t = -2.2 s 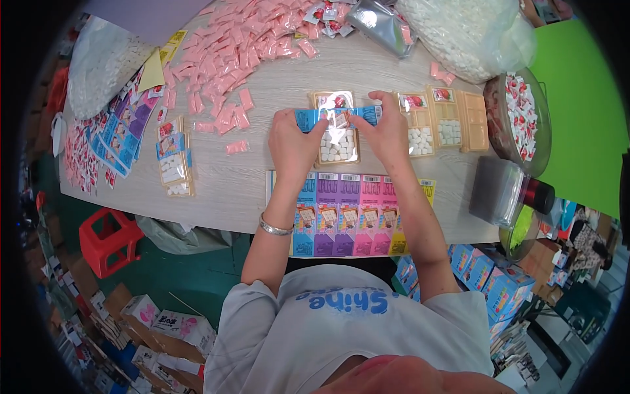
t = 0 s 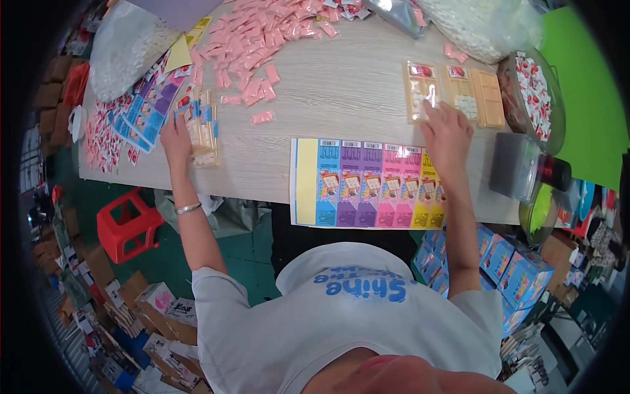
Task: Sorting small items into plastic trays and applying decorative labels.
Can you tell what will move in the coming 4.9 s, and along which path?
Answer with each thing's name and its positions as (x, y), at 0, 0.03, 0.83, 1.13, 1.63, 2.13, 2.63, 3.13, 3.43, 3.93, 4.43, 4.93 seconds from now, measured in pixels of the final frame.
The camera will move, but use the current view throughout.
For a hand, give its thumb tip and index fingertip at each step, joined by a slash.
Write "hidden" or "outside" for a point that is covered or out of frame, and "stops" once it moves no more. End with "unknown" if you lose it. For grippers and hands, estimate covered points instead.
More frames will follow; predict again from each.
filled candy tray with clear cover: (423, 92) (419, 90) (389, 79) (389, 79) (397, 79) (388, 99) (386, 99) (388, 103) (393, 103) (411, 132) (379, 185) (369, 195)
blue label strip: (328, 183) (328, 183) (336, 186) (337, 186) (408, 214) (395, 92) (392, 93) (396, 96) (395, 95) (412, 134) (387, 195) (384, 214)
left hand: (185, 114)/(180, 108) (188, 114)/(181, 108) (327, 147)/(322, 143) (332, 142)/(323, 139) (387, 97)/(401, 74) (387, 93)/(374, 89) (377, 88)/(363, 94) (384, 94)/(368, 88) (391, 94)/(370, 78) (367, 133)/(347, 103) (368, 191)/(375, 176) (362, 200)/(372, 184)
right hand: (427, 125)/(431, 103) (420, 120)/(422, 98) (342, 151)/(334, 140) (346, 158)/(344, 156) (453, 164)/(471, 151) (423, 93)/(433, 90) (411, 97)/(427, 96) (406, 99)/(430, 93) (416, 95)/(436, 89) (415, 142)/(417, 136) (419, 191)/(418, 184) (373, 193)/(387, 175)

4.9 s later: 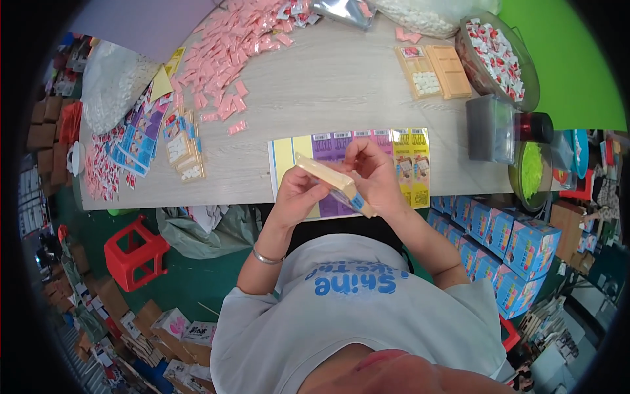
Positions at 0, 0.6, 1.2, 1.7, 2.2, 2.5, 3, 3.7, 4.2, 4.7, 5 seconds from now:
filled candy tray with clear cover: (335, 184) (192, 131) stops
filled candy tray with clear cover: (418, 72) (369, 80) (324, 79) (324, 79) (324, 79) (324, 79) (324, 79) (324, 79) (329, 79) (337, 90) (362, 134)
blue label strip: (352, 199) (190, 123) stops
purple label strip: (324, 163) (324, 163) (324, 163) (316, 180) (317, 180) (318, 178) (319, 127) (321, 66) (324, 65) (333, 78) (365, 134)
left hand: (327, 189)/(333, 171) (188, 128)/(175, 124) (313, 160)/(295, 136) (308, 152)/(297, 138) (302, 148)/(297, 139) unknown
right hand: (336, 180)/(347, 161) (359, 115)/(363, 90) (329, 150)/(324, 132) (322, 144)/(318, 134) (335, 151)/(323, 142) (328, 143)/(320, 137) (428, 232)/(441, 213) (348, 65)/(360, 60) (340, 71)/(361, 61) (367, 84)/(369, 75) (373, 136)/(370, 128)

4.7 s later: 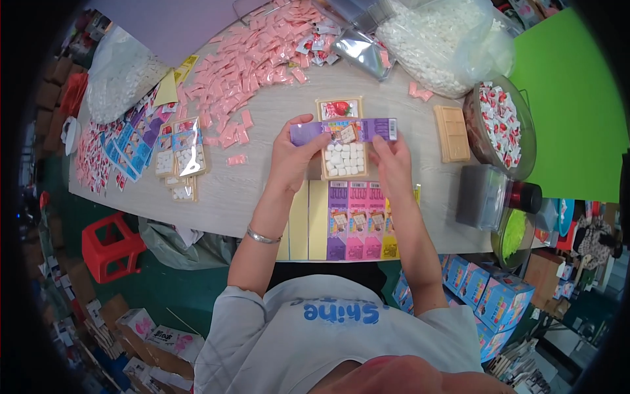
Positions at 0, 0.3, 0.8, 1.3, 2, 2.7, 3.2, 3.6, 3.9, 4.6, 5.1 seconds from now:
filled candy tray with clear cover: (189, 147) (189, 147) (189, 147) (189, 147) (189, 147) (194, 147) (203, 130) (193, 142) (187, 171) (180, 126) (173, 119)
filled candy tray with clear cover: (343, 138) (360, 189) (341, 244) (328, 269) (161, 150) (183, 160) (181, 146) (188, 158) (179, 179) hidden hidden
blue label strip: (187, 139) (187, 139) (187, 139) (187, 139) (187, 139) (190, 139) (198, 126) (189, 130) (183, 163) (177, 118) (175, 111)
purple label strip: (344, 131) (363, 191) (354, 250) (336, 284) (157, 141) (180, 152) (180, 146) (186, 160) hidden hidden hidden
left hand: (328, 135)/(310, 118) (333, 180)/(309, 155) (329, 249)/(335, 230) (323, 264)/(334, 244) (156, 145)/(156, 134) (178, 139)/(152, 135) (196, 149)/(162, 144) (203, 177)/(164, 150) (175, 188)/(162, 175) (170, 125)/(172, 125) (191, 119)/(175, 92)
right hand: (373, 136)/(376, 125) (371, 192)/(369, 183) (364, 258)/(365, 242) (332, 272)/(339, 251) (410, 215)/(406, 210) (204, 171)/(210, 137) (213, 147)/(227, 118) (208, 143)/(210, 144) (198, 175)/(205, 172) (181, 144)/(203, 133) (430, 116)/(439, 110)

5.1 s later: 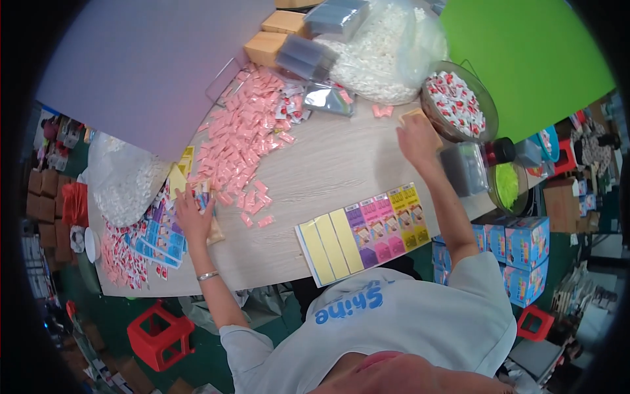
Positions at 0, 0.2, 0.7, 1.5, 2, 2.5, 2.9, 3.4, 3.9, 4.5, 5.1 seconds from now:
empty beige plastic tray: (419, 128) (421, 130) (424, 114) (323, 176) (315, 179) (305, 184) (303, 181) (294, 184) stops
empty beige plastic tray: hidden hidden (412, 129) (418, 125) (420, 125) (335, 165) (340, 154) (334, 167) (327, 172) (321, 168) (320, 172)
empty beige plastic tray: hidden hidden hidden hidden hidden (418, 132) (417, 129) (418, 128) (356, 158) stops
empty beige plastic tray: hidden hidden hidden hidden hidden hidden hidden hidden (419, 130) (415, 127) (380, 151)
left hand: (214, 199)/(191, 181) (279, 195)/(265, 178) (347, 239)/(339, 214) (329, 188)/(319, 162) (322, 190)/(312, 164) (314, 189)/(301, 166) (333, 184)/(314, 161) (335, 182)/(323, 169) (325, 183)/(321, 166) (357, 176)/(344, 161) (355, 178)/(344, 155)
right hand: (400, 129)/(405, 120) (418, 138)/(424, 141) (424, 120)/(427, 127) (419, 131)/(422, 134) (425, 125)/(428, 129) (334, 175)/(338, 174) (419, 132)/(424, 122) (421, 138)/(425, 140) (352, 175)/(355, 174) (418, 136)/(421, 139) (376, 166)/(380, 166)

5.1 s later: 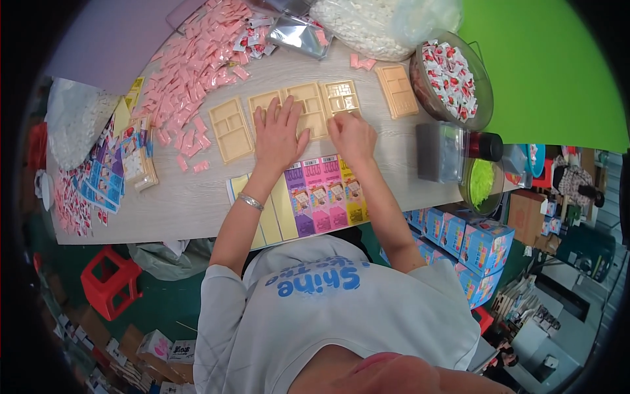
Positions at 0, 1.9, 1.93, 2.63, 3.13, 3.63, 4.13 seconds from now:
sheet of colorful labels: (300, 201) (300, 201) (300, 201) (300, 201) (300, 201) (286, 200) (285, 196)
empty beige plastic tray: (231, 130) (231, 130) (231, 130) (217, 124) (213, 131) stops
empty beige plastic tray: (267, 118) (263, 122) (263, 122) (253, 115) (251, 119) stops
empty beige plastic tray: (306, 111) (299, 111) (299, 109) (286, 114) (286, 114) (286, 114) (280, 104)
empty beige plastic tray: (343, 105) (336, 103) (335, 103) (323, 101) (322, 105) (322, 108) (318, 103)
empty beige plastic tray: (397, 91) (368, 98) (365, 97) (363, 99) (360, 102) (358, 105) (354, 99)
left hand: (306, 131)/(299, 103) (335, 134)/(333, 112) (334, 135)/(331, 112) (264, 144)/(245, 111) unknown
right hand: (335, 121)/(339, 122) (361, 109)/(363, 111) (360, 110)/(363, 111) (319, 123)/(326, 91) unknown

